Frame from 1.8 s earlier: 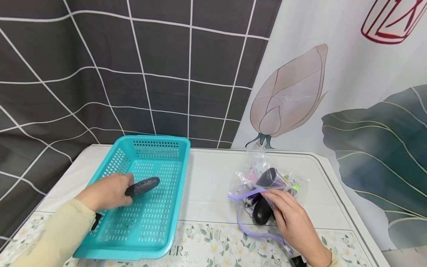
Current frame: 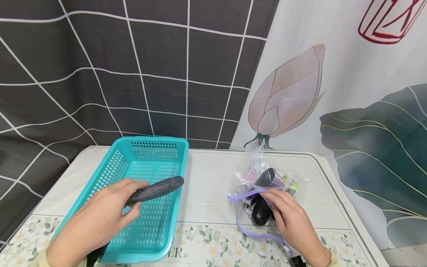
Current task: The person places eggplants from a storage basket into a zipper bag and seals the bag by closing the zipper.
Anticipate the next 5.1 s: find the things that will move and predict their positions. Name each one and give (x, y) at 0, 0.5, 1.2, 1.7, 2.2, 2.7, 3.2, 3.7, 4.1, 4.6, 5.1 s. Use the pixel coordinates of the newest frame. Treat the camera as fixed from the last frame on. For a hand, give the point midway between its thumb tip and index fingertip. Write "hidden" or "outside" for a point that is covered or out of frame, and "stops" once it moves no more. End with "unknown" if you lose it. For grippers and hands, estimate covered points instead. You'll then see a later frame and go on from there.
slender dark eggplant with green stem: (148, 193) (164, 204) (195, 214) (216, 219) (232, 217) (239, 208) (244, 204) (247, 202) (246, 196) (247, 188) (250, 182)
left hand: (148, 197) (162, 208) (192, 218) (212, 222) (229, 222) (234, 213) (238, 220) (246, 223) (245, 217) (246, 213) (249, 214)

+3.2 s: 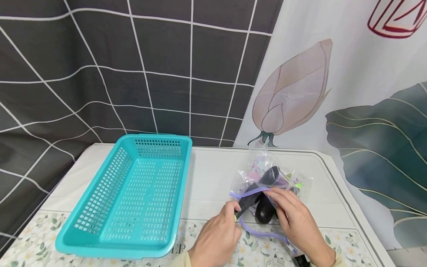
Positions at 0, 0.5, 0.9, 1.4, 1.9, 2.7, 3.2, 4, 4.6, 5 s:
slender dark eggplant with green stem: (248, 202) (251, 200) (250, 194) (251, 186) (254, 180) (249, 182) stops
clear bag with purple zipper: (270, 192) (270, 192) (270, 192) (270, 192) (269, 192) (265, 197) stops
left hand: (242, 219) (249, 222) (248, 215) (250, 211) (253, 213) (254, 225) (267, 236) (287, 259) (285, 250) (285, 253)
right hand: (273, 198) (274, 197) (274, 197) (273, 198) (272, 198) (271, 221) (289, 259) (293, 261) (296, 251) (299, 252)

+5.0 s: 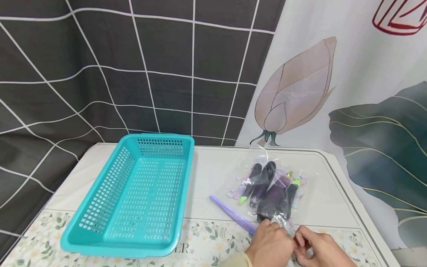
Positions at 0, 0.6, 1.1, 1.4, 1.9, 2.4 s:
left hand: (288, 252) (275, 241) (260, 227) (250, 221) (240, 213) (231, 207)

